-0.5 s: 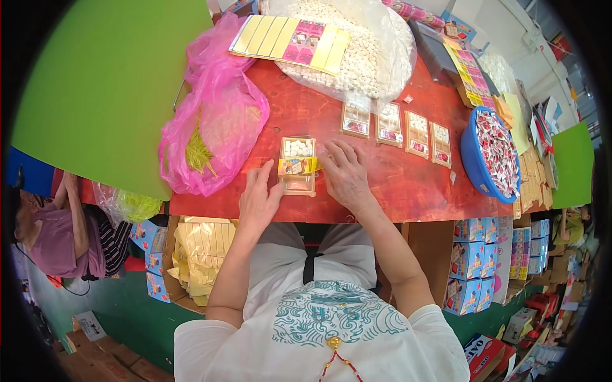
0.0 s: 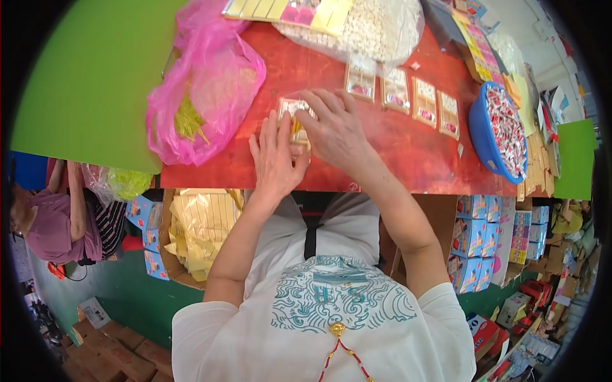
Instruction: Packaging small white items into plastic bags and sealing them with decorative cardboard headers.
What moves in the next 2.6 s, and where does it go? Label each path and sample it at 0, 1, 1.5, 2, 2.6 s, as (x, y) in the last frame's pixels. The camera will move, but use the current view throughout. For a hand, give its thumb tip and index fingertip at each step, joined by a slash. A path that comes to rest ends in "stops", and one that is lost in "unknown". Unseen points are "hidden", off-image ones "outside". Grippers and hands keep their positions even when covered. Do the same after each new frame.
red plastic stool: hidden (313, 209) (310, 232) (309, 247) (308, 258)
left hand: (305, 150)/(284, 115) (292, 196)/(282, 160) (252, 174)/(254, 159) (256, 191)/(259, 171) (260, 150)/(259, 133)
right hand: (311, 127)/(303, 115) (374, 178)/(381, 159) (302, 222)/(301, 217) (286, 247)/(285, 246) (293, 284)/(294, 279)

